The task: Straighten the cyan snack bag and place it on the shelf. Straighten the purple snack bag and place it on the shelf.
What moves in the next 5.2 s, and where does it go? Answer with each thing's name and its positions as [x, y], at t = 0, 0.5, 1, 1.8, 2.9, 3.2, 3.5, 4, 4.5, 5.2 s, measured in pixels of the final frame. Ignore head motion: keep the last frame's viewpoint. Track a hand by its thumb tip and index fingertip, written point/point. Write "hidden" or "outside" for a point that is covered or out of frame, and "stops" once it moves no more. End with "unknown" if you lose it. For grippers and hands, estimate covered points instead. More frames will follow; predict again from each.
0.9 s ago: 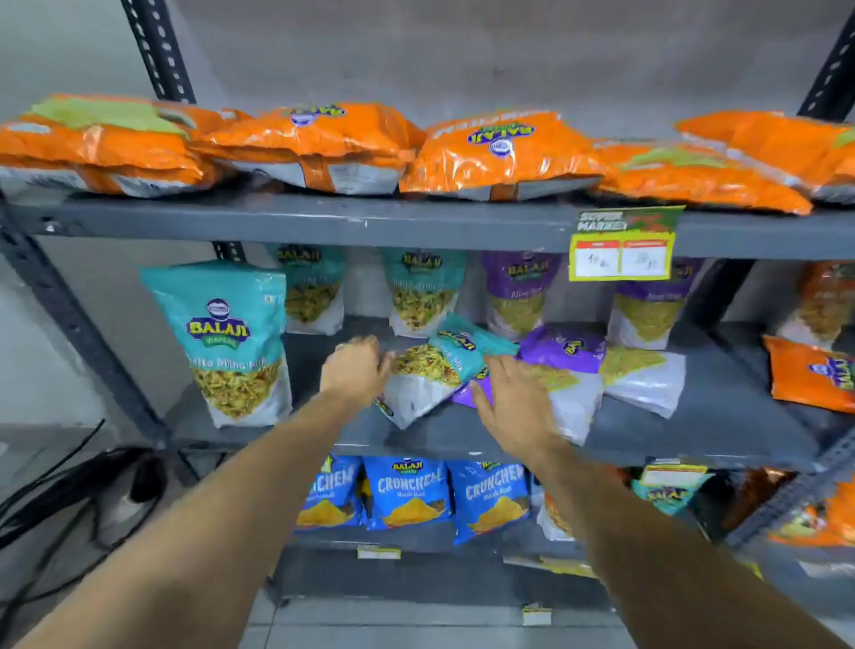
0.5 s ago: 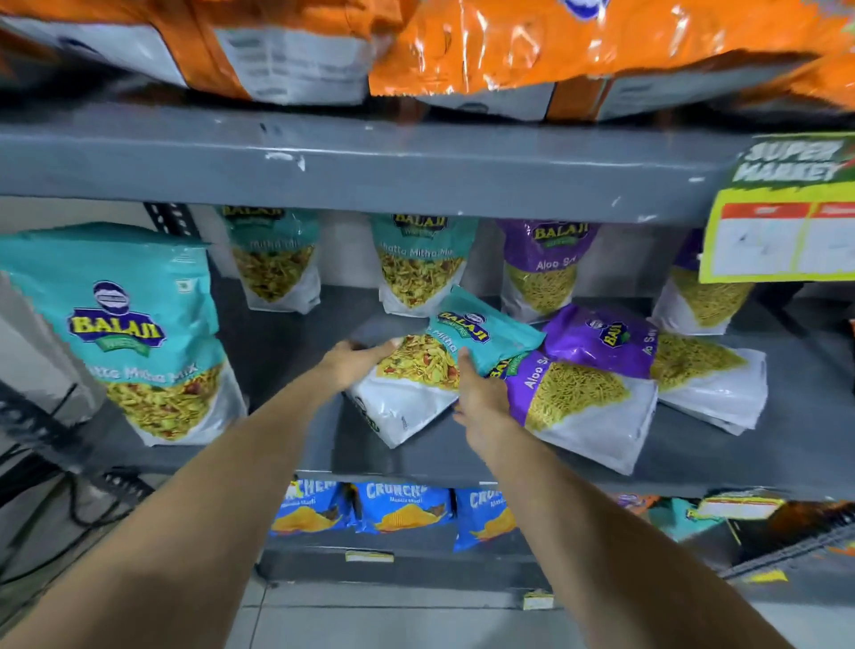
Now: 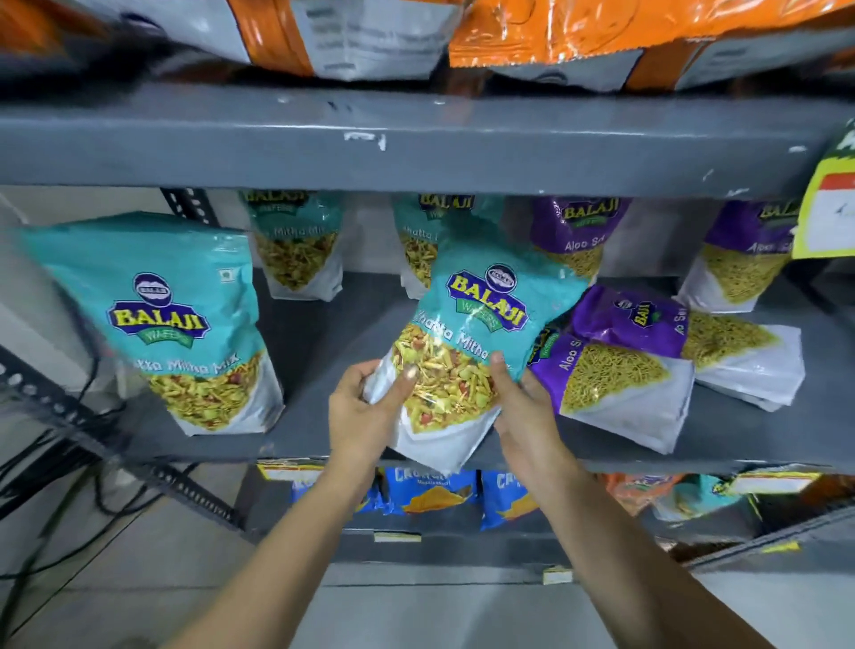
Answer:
cyan Balaji snack bag: [468, 341] [420, 305] [422, 332] stops
purple Aloo Sev bag: [608, 380] [608, 380] [608, 380] [637, 389] [645, 326] stops
purple Aloo Sev bag: [697, 341] [697, 341] [697, 341] [697, 341] [701, 343] [719, 367] [769, 387] [816, 319] outside [822, 316]
left hand: [419, 372]/[396, 372] [392, 376]/[372, 359] [474, 434]/[456, 452] [601, 396]/[582, 392] [726, 397]/[730, 416] [738, 346]/[694, 368] [784, 396]/[766, 389] [840, 376]/[811, 340] outside [845, 414]/[787, 366]
right hand: [489, 354]/[483, 349] [457, 324]/[451, 305] [612, 337]/[615, 331] [681, 422]/[662, 403] [739, 344]/[746, 340] [779, 353]/[742, 376] [847, 387]/[841, 381] outside outside outside

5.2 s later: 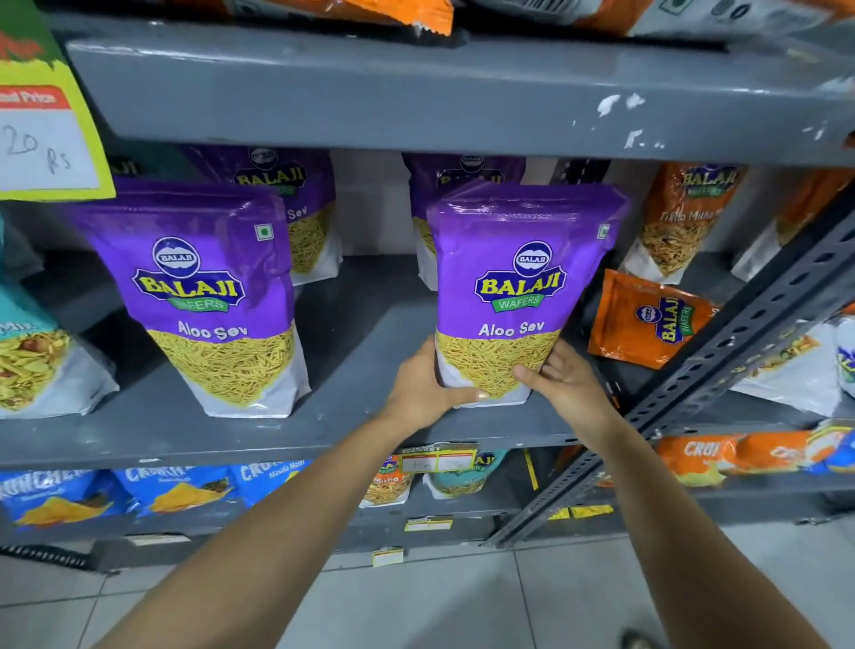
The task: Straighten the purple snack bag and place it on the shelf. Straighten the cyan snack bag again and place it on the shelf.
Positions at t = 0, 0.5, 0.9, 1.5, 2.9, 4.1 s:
cyan Balaji snack bag: [35, 359] [35, 359] [35, 359] [35, 359] outside [21, 305]
purple Aloo Sev bag: [203, 305] [203, 305] [259, 311] [251, 312] [236, 315] [236, 315]
purple Aloo Sev bag: [514, 294] [534, 304] stops
left hand: [485, 394]/[457, 346] [212, 394]/[152, 383] [273, 399]/[243, 346] [229, 347]/[213, 300] outside outside
right hand: [510, 374]/[518, 340] [274, 389]/[327, 333] [295, 378]/[304, 342] [292, 340]/[321, 290] outside/[34, 282] outside/[59, 346]

